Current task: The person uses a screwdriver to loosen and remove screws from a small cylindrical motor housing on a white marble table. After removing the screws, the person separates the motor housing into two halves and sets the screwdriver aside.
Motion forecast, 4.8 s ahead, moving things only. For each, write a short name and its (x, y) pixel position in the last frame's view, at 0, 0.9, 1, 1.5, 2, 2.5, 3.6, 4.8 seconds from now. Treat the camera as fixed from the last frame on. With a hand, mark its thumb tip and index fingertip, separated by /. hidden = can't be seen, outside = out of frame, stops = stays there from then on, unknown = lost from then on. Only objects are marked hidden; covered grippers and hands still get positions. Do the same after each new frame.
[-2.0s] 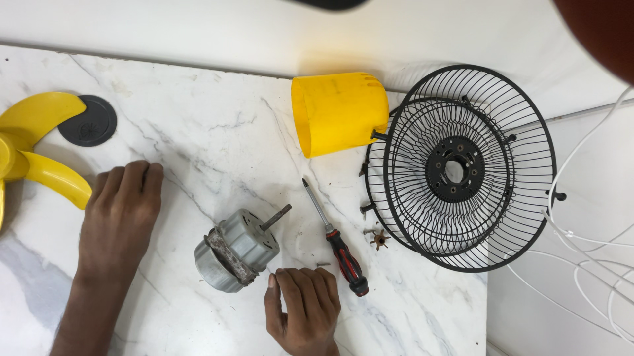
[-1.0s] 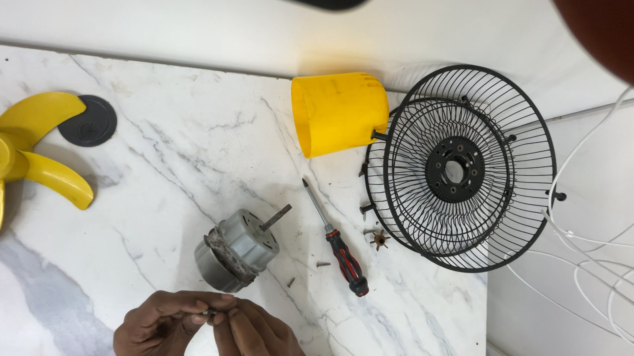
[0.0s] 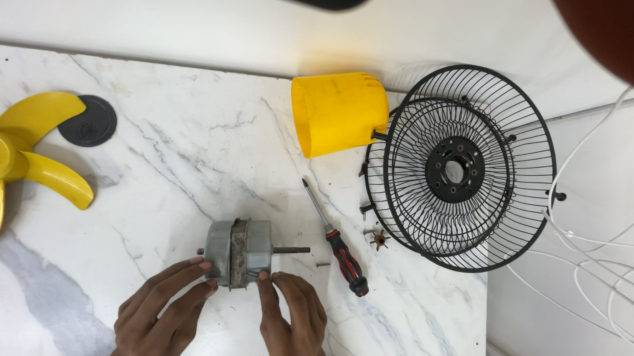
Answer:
gray cylindrical fan motor: (239, 253) (238, 251) (238, 251) (234, 256) (231, 256) (235, 254) (234, 253) (227, 262)
long metal bolt: hidden hidden hidden hidden (183, 279) hidden (226, 307) hidden
small metal nut: (200, 251) (200, 251) (200, 251) (196, 250) (193, 248) (190, 247) hidden (184, 238)
left hand: (214, 290)/(210, 282) (224, 294)/(222, 291) (221, 293)/(222, 289) (211, 296)/(217, 285) (196, 279)/(185, 277) (181, 257)/(190, 237) (227, 292)/(207, 227) (246, 301)/(228, 281)
right hand: (265, 287)/(263, 275) (267, 271)/(267, 269) (267, 273)/(264, 270) (247, 288)/(254, 282) (241, 288)/(248, 284) (251, 282)/(254, 278) (230, 307)/(242, 301) (243, 287)/(243, 281)

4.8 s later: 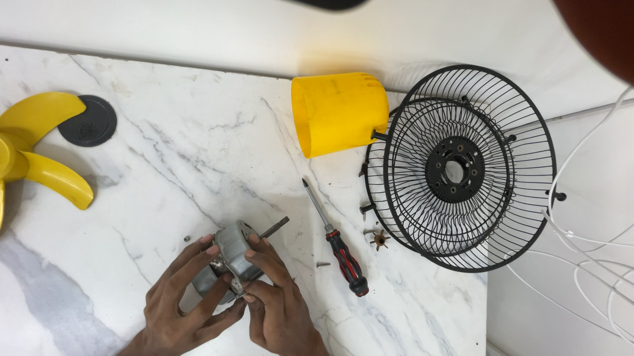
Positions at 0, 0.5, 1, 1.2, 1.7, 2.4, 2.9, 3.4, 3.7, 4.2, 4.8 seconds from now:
gray cylindrical fan motor: (229, 262) (228, 262) (231, 264) (229, 264) (219, 267) (209, 280) (217, 289) (220, 294) (218, 292) (221, 287) (221, 277)
long metal bolt: hidden hidden hidden (291, 248) (276, 248) stops
left hand: (247, 301)/(230, 281) (246, 302)/(227, 281) (245, 298)/(239, 266) (238, 303)/(232, 264) (223, 302)/(221, 268) (208, 316)/(206, 275) (212, 347)/(197, 273) (214, 302)/(200, 287) (213, 336)/(202, 276) (215, 338)/(209, 266) (234, 316)/(195, 262)
right hand: (244, 287)/(245, 282) (248, 285)/(249, 281) (268, 272)/(273, 267) (292, 254)/(298, 250) (275, 261)/(283, 254) (217, 320)/(255, 241) (238, 320)/(255, 258) (222, 338)/(237, 282) (215, 341)/(237, 284) (218, 331)/(233, 290) (230, 309)/(263, 247)

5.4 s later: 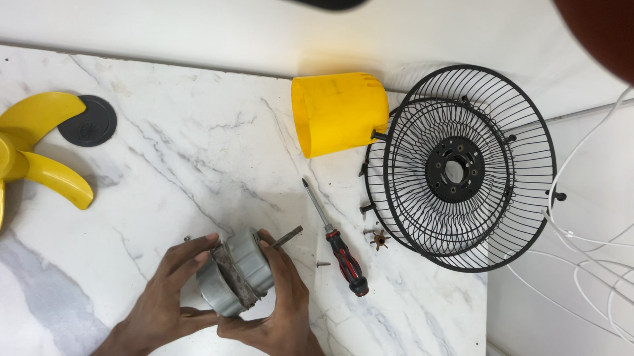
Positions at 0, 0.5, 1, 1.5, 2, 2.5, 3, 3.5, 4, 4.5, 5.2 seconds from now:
gray cylindrical fan motor: (236, 274) (220, 290) (213, 264) (209, 256) (219, 253) (226, 261) (229, 267) (229, 269) (227, 266) (224, 266) (201, 246)
long metal bolt: (276, 249) (276, 249) (276, 249) (276, 250) (233, 284) (232, 286) hidden hidden hidden hidden hidden
left hand: (228, 321)/(208, 245) (193, 327)/(220, 245) (212, 295)/(197, 230) (215, 291)/(205, 244) (235, 292)/(222, 255) (240, 301)/(226, 262) (242, 308)/(237, 272) (228, 310)/(218, 255) (211, 314)/(224, 291) (203, 305)/(215, 284) (172, 260)/(167, 235)
right hand: (220, 313)/(266, 243) (224, 338)/(230, 259) (257, 261)/(268, 230) (283, 263)/(288, 252) (235, 296)/(237, 292) (234, 305)/(233, 292) (228, 308)/(262, 266) (223, 303)/(235, 280) (209, 314)/(222, 290) (205, 313)/(218, 291) (181, 302)/(175, 281)

